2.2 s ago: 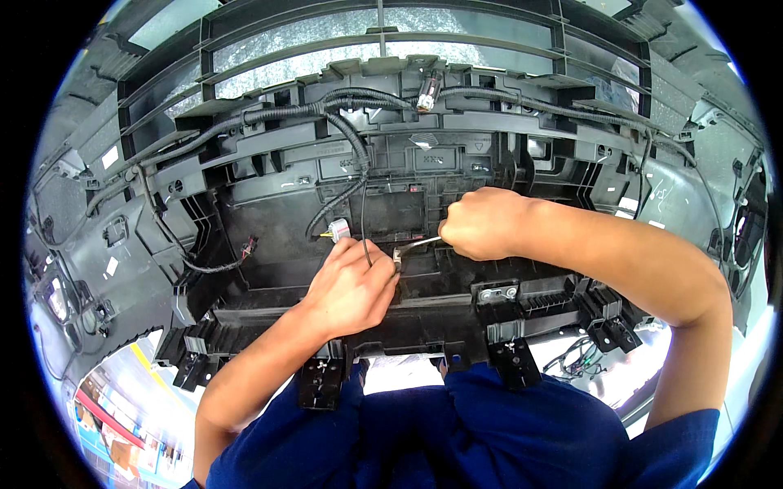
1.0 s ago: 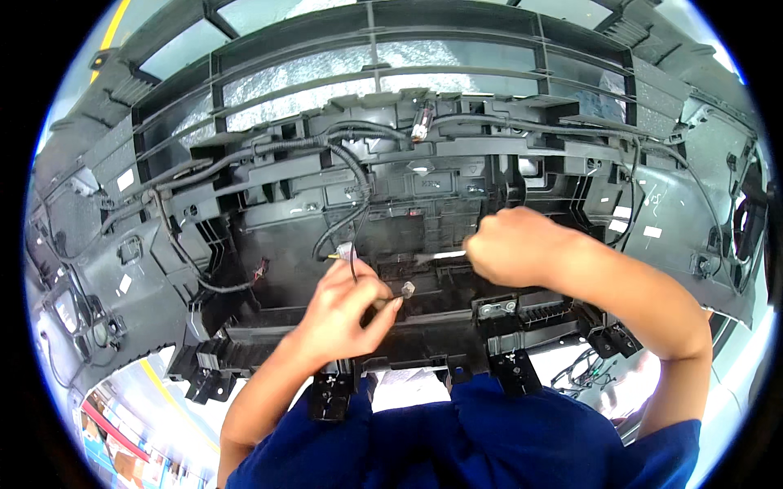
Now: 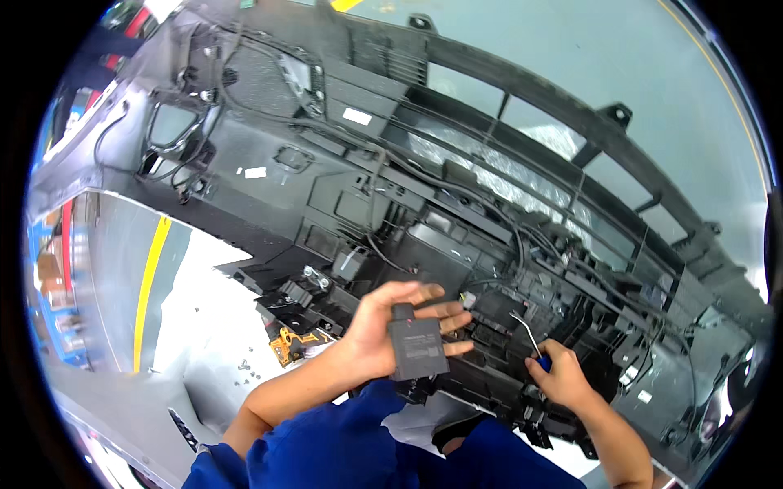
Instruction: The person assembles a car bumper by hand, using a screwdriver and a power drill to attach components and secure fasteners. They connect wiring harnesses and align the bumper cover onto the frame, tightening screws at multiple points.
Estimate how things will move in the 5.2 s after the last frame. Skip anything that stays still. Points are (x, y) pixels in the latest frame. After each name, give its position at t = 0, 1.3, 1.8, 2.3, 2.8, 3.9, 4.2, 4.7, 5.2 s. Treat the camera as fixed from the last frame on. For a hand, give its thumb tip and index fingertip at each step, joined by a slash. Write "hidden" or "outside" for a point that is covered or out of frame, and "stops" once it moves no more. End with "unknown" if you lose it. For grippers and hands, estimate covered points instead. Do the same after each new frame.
blue-handled pry tool: (537, 348) hidden (341, 427) (317, 418) hidden hidden (325, 416) stops
small black sensor module: (417, 346) (308, 463) outside outside hidden hidden hidden hidden hidden
car bumper with black grille and wiring: (489, 238) (489, 238) (489, 238) (489, 238) (489, 238) (489, 238) (464, 268) (481, 267) (480, 273)
left hand: (414, 282)/(442, 293) (304, 443)/(308, 439) (337, 485)/(332, 486) (329, 434)/(315, 428) (328, 389)/(324, 383) (431, 387)/(447, 366) (432, 370)/(428, 360) (430, 373)/(421, 363) (428, 385)/(419, 378)
right hand: (531, 363)/(538, 357) (548, 264)/(550, 248) (351, 434)/(345, 420) (349, 428)/(334, 420) (425, 441)/(407, 428) (492, 230)/(502, 198) (499, 217)/(503, 193) (506, 218)/(508, 194) (515, 212)/(521, 196)

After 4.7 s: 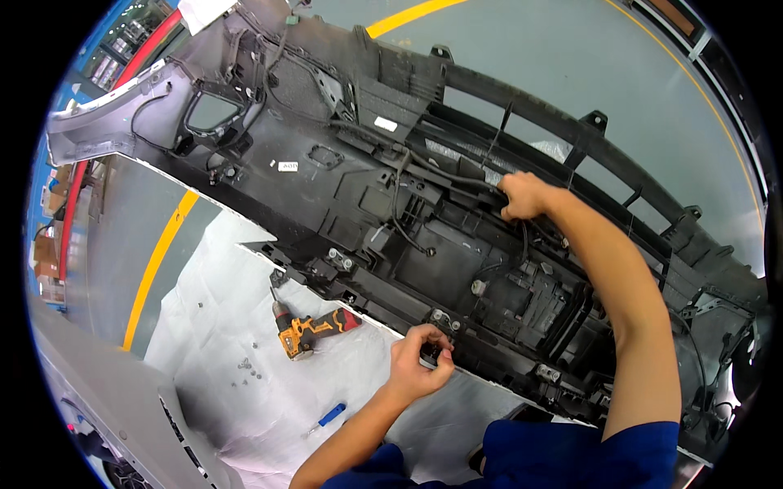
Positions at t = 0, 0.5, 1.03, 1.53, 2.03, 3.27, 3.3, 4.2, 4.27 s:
car bumper with black grille and wiring: (489, 244) (493, 251) (496, 248) (480, 243) (478, 251) (460, 228) (470, 235) (504, 257) (505, 259)
black plastic bumper support frame: (502, 303) (497, 303) (502, 305) (494, 305) (497, 310) (462, 277) (470, 280) (493, 306) (496, 308)
left hand: (446, 346)/(438, 333) (445, 356)/(437, 346) (449, 353)/(443, 339) (430, 352)/(412, 326) (224, 288)/(222, 284) (242, 253)/(265, 249) (241, 248)/(263, 245) (434, 367)/(436, 366) (455, 373)/(464, 363)
right hand: (506, 215)/(507, 197) (514, 208)/(518, 196) (508, 217)/(514, 202) (497, 215)/(495, 204) (469, 248)/(475, 234) (372, 263)/(403, 301) (371, 260)/(400, 301) (486, 351)/(500, 345) (485, 352)/(502, 347)

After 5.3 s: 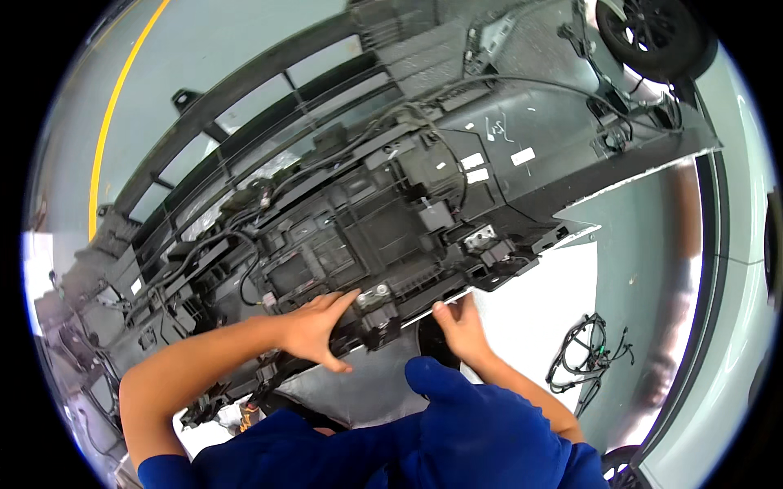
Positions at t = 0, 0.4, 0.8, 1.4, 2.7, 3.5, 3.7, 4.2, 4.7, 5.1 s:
car bumper with black grille and wiring: (312, 226) (338, 213) (327, 221) (327, 223) (354, 215) (310, 211) (299, 216) (291, 216) (312, 228) (298, 201)
black plastic bumper support frame: (318, 275) (337, 263) (325, 266) (327, 267) (333, 259) (333, 263) (322, 267) (327, 266) (341, 269) (349, 267)
left hand: (348, 373)/(354, 289) (343, 364)/(356, 282) (336, 362)/(346, 293) (328, 359)/(347, 293) (288, 361)/(318, 315) (343, 367)/(353, 297) (340, 372)/(343, 301) (349, 368)/(354, 297) (341, 178)/(336, 135) (364, 160)/(344, 137)
right hand: (433, 304)/(450, 283) (440, 294)/(443, 274) (440, 302)/(442, 280) (441, 300)/(440, 281) (469, 301)/(471, 268) (540, 384)/(522, 347) (512, 117)/(510, 119) (454, 115)/(472, 130) (458, 116)/(480, 134) (458, 116)/(481, 138)

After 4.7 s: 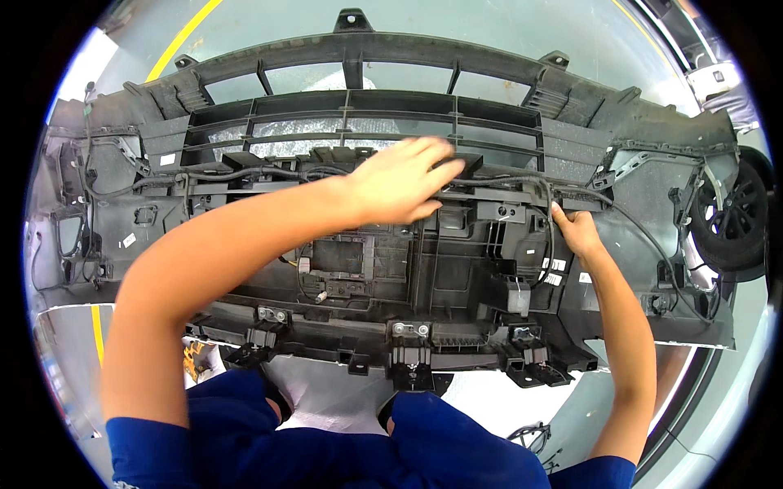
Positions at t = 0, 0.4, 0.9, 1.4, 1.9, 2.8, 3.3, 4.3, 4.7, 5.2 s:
car bumper with black grille and wiring: (373, 226) (383, 202) (379, 205) (380, 203) (340, 205) (262, 212) stops
black plastic bumper support frame: (367, 271) (376, 275) (371, 278) (373, 274) (351, 285) hidden hidden (228, 303) (301, 274) (288, 273)
left hand: (436, 203)/(457, 163) (459, 197)/(455, 165) (448, 195)/(424, 173) (449, 193)/(423, 170) (427, 204)/(421, 186) (168, 295)/(158, 290) (158, 290)/(158, 295) (148, 248)/(147, 236) (202, 199)/(195, 196) (195, 188)/(187, 192)
right hand: (550, 205)/(555, 229) (550, 205)/(554, 234) (546, 215)/(557, 234) (550, 215)/(559, 231) (549, 219)/(556, 229) (253, 187)/(229, 142) (272, 168)/(259, 116) (260, 180)/(246, 135) (243, 184)/(218, 143) (244, 182)/(217, 141)

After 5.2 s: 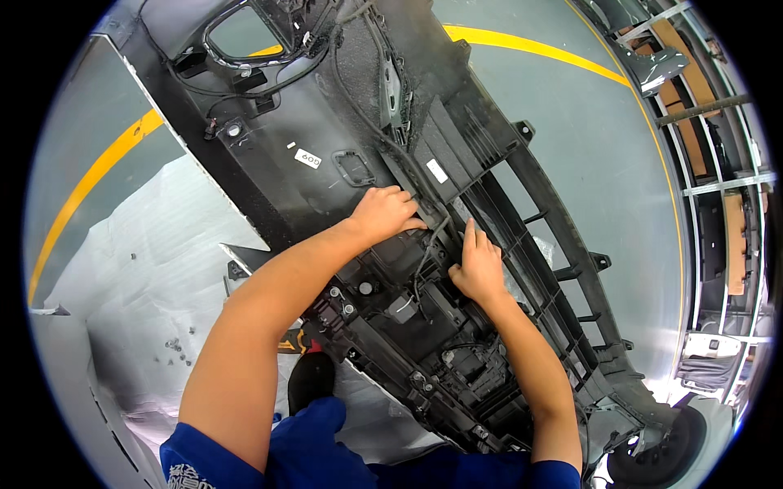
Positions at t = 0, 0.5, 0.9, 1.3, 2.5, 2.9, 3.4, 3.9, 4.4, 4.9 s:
car bumper with black grille and wiring: (471, 312) (466, 313) (466, 314) (464, 311) (481, 319) (483, 324) (479, 324) stops
left hand: (421, 225)/(405, 213) (421, 226)/(408, 215) (426, 225)/(411, 212) (432, 229)/(408, 215) (426, 228)/(400, 217) (420, 234)/(398, 220) (414, 234)/(396, 223) (411, 237)/(397, 229) (407, 239)/(393, 225) (422, 227)/(395, 223)
right hand: (460, 267)/(474, 220) (460, 267)/(474, 224) (465, 262)/(478, 220) (468, 264)/(479, 221) (501, 297)/(517, 244) (499, 300)/(515, 245) (481, 304)/(504, 261) (481, 300)/(505, 256) (488, 301)/(506, 256) (499, 294)/(511, 251)

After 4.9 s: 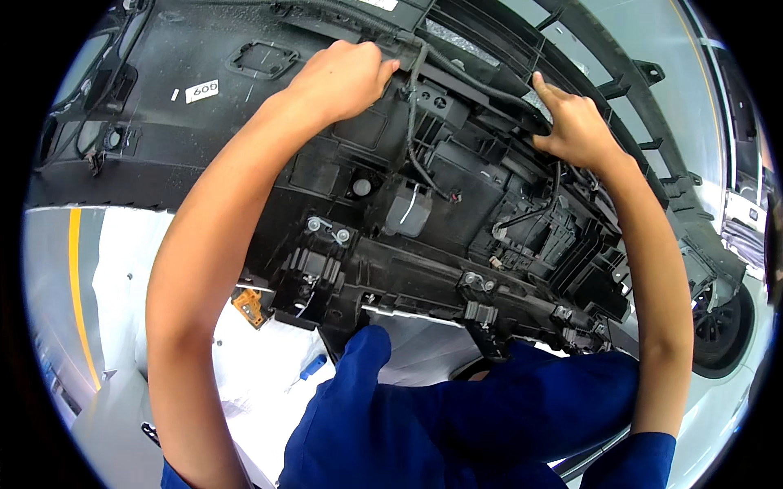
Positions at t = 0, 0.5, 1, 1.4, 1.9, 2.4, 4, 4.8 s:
blue-handled pry tool: (307, 372) (307, 372) (307, 372) (307, 372) (307, 372) (307, 372) (298, 366) (292, 358)
car bumper with black grille and wiring: (520, 177) (518, 169) (519, 161) (520, 166) (523, 175) (454, 137) stops
black plastic bumper support frame: (508, 244) (509, 242) (507, 238) (507, 241) (507, 243) (504, 244) (495, 222) (495, 222)
left hand: (397, 67)/(359, 79) (387, 64)/(363, 85) (384, 77)/(364, 88) (384, 82)/(365, 92) (396, 80)/(363, 86) (383, 91)/(361, 84) (294, 369)/(274, 364) (299, 362)/(292, 360)
right hand: (541, 132)/(538, 72) (484, 117)/(487, 38) (493, 109)/(486, 39) (496, 107)/(486, 38) (487, 111)/(485, 39) (535, 148)/(537, 94) (564, 149)/(561, 113) (540, 167)/(541, 128)

